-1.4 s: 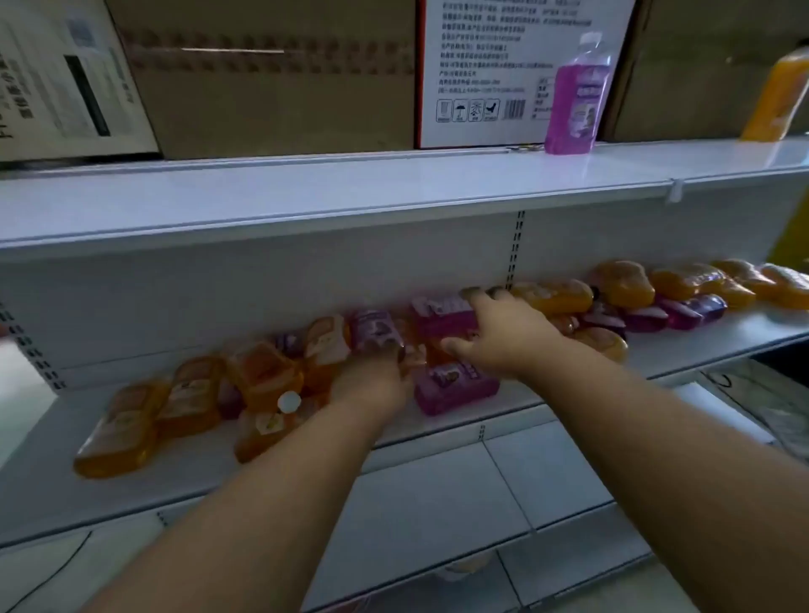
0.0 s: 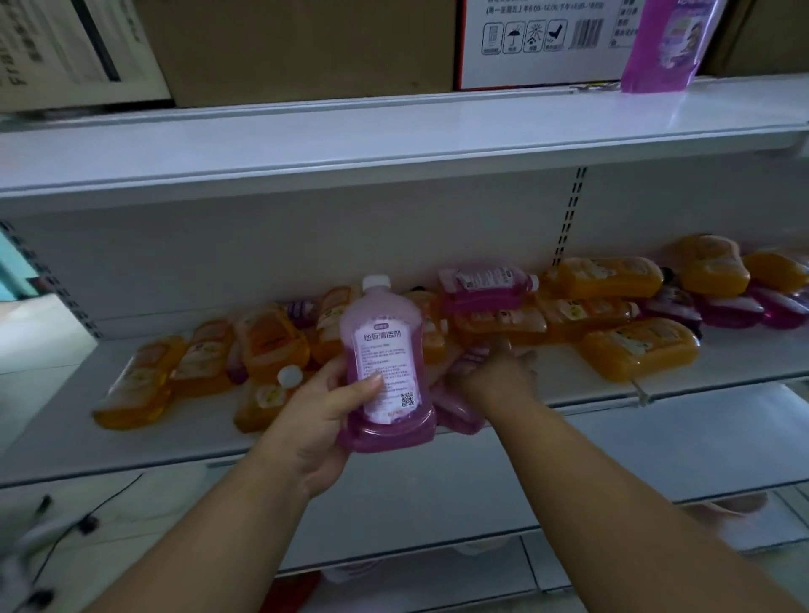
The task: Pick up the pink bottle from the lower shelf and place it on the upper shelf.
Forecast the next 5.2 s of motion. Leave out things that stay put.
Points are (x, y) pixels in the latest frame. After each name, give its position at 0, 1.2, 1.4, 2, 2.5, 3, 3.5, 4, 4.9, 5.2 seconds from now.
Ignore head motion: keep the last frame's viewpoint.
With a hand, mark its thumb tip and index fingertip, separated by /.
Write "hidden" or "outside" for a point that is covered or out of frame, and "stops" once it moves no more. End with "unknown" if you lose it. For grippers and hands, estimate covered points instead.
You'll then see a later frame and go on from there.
pink bottle with white cap: (384, 369) (393, 481) (617, 488) outside outside outside (778, 13) (744, 13) stops
pink bottle with white cap: (460, 396) (558, 450) outside outside outside outside outside outside (785, 18) (783, 20)
left hand: (386, 385)/(382, 361) (333, 439)/(412, 448) (563, 388)/(693, 436) outside outside outside (788, 29)/outside (756, 24)/outside outside/(805, 89) outside/(808, 92)
right hand: (458, 371)/(485, 351) (568, 459)/(593, 394) outside unknown

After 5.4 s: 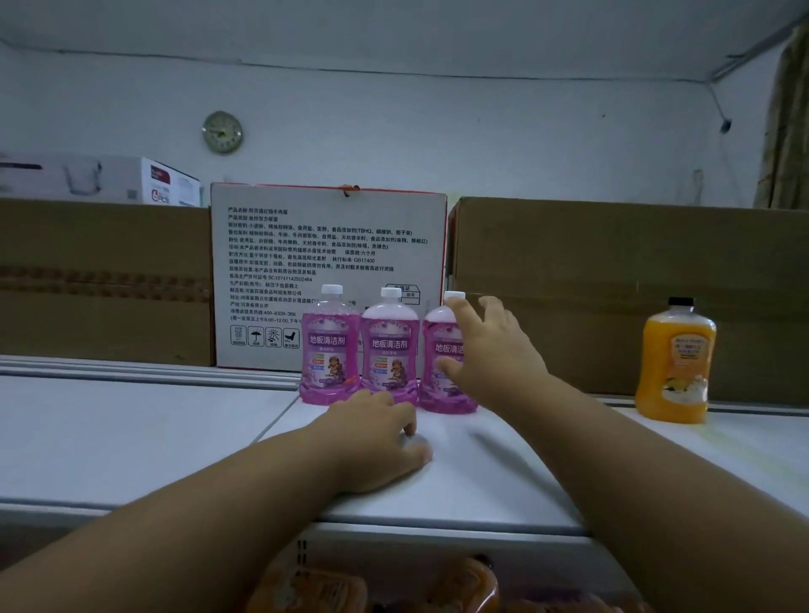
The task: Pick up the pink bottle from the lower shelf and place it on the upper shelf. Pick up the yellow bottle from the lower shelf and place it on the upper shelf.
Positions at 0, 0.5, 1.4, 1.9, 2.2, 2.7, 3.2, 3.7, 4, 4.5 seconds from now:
yellow bottle with black cap: (463, 588) (463, 588) (463, 588) (481, 608) outside outside outside outside outside outside
left hand: (433, 447)/(411, 435) (403, 597)/(399, 523) outside/(428, 598) outside/(459, 600) outside outside outside outside unknown
right hand: (437, 360)/(450, 298) (365, 426)/(412, 328) outside/(585, 612) outside/(586, 610) outside/(547, 606) outside/(534, 586) outside unknown

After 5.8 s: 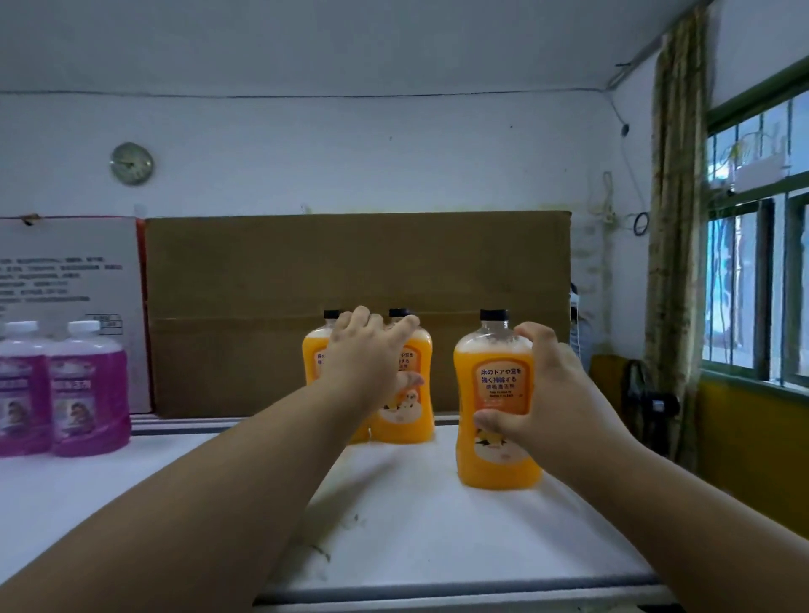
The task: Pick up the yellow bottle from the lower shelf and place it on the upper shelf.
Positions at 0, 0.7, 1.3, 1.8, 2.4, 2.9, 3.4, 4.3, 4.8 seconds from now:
yellow bottle with black cap: (497, 402) (486, 388) (462, 376) (467, 367) stops
left hand: (426, 371)/(410, 310) (424, 377)/(408, 331) (453, 474)/(435, 466) (464, 472)/(451, 453) outside outside outside outside unknown
right hand: (470, 414)/(513, 325) (464, 399)/(497, 314) (443, 386)/(470, 316) (432, 364)/(460, 300) outside outside outside outside outside

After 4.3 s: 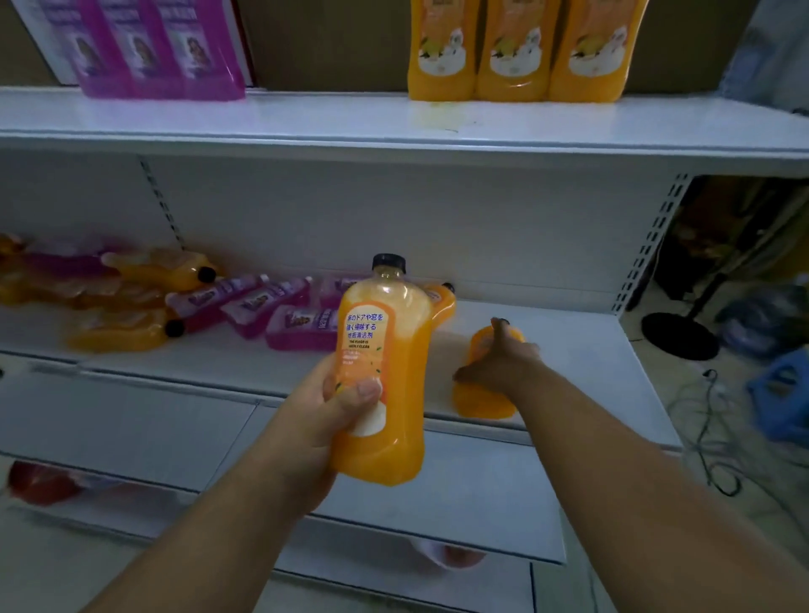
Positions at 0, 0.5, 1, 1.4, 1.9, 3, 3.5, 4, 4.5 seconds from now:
yellow bottle with black cap: (382, 373) (305, 352) outside outside (637, 5) outside outside (446, 16) (442, 18)
yellow bottle with black cap: (490, 370) (512, 334) outside outside (730, 12) (707, 2) stops
left hand: (385, 390)/(385, 357) (293, 441)/(320, 316) outside outside (677, 14)/outside (676, 31)/outside (443, 107)/(413, 79) (431, 112)/(410, 103) (432, 112)/(402, 104)
right hand: (455, 373)/(496, 320) (439, 374)/(624, 249) unknown

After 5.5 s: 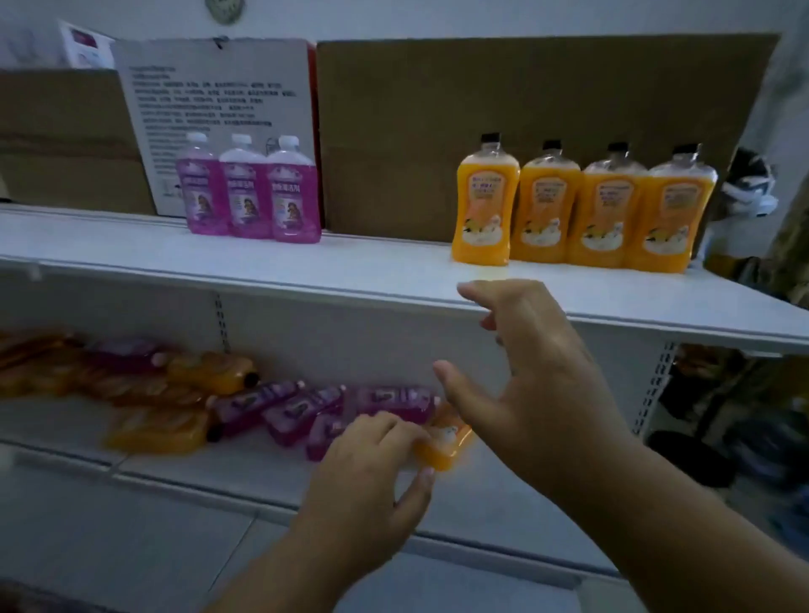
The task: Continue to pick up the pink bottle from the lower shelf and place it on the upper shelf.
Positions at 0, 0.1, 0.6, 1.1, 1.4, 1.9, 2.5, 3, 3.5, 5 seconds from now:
pink bottle with white cap: (335, 437) (335, 437) (348, 435) (274, 416) (245, 430) (236, 453) (41, 463) (40, 252) (279, 206) (336, 202)
pink bottle with white cap: (393, 403) (393, 403) (393, 403) (393, 403) (395, 406) (362, 459) (274, 447) (214, 231) (363, 205) (372, 212)
left hand: (432, 472)/(431, 445) (417, 489)/(415, 462) (358, 456)/(355, 425) (296, 443)/(302, 405) (261, 453)/(261, 409) (257, 484)/(249, 431) (79, 484)/(104, 422) (71, 245)/(91, 225) (304, 213)/(281, 194) (352, 222)/(349, 153)
right hand: (438, 367)/(456, 289) (419, 419)/(433, 350) (380, 417)/(390, 389) (379, 416)/(388, 393) (349, 405)/(366, 385) (337, 439)/(377, 421) (208, 475)/(290, 389) (84, 263)/(211, 126) (316, 228)/(367, 133) (347, 234)/(379, 148)

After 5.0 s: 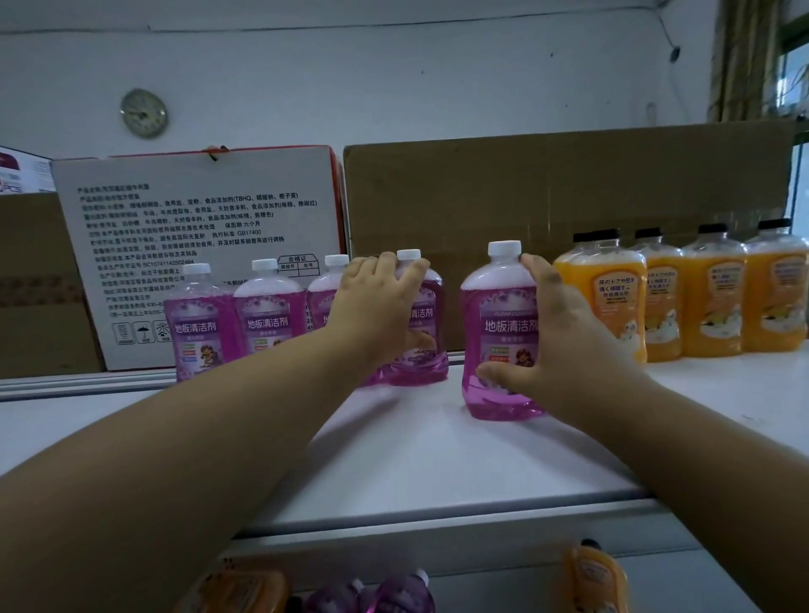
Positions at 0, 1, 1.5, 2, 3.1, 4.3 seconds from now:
pink bottle with white cap: (504, 334) (491, 320) (478, 313) (470, 319) stops
pink bottle with white cap: (399, 597) (399, 597) (399, 597) (399, 597) (399, 597) outside
pink bottle with white cap: (335, 599) (335, 599) (335, 599) (335, 599) (335, 599) outside
left hand: (436, 341)/(420, 258) (479, 414)/(446, 395) (478, 414)/(448, 402) (480, 413)/(456, 395) outside outside
right hand: (477, 369)/(520, 254) (475, 349)/(496, 252) (466, 337)/(484, 254) (447, 317)/(474, 226) outside outside

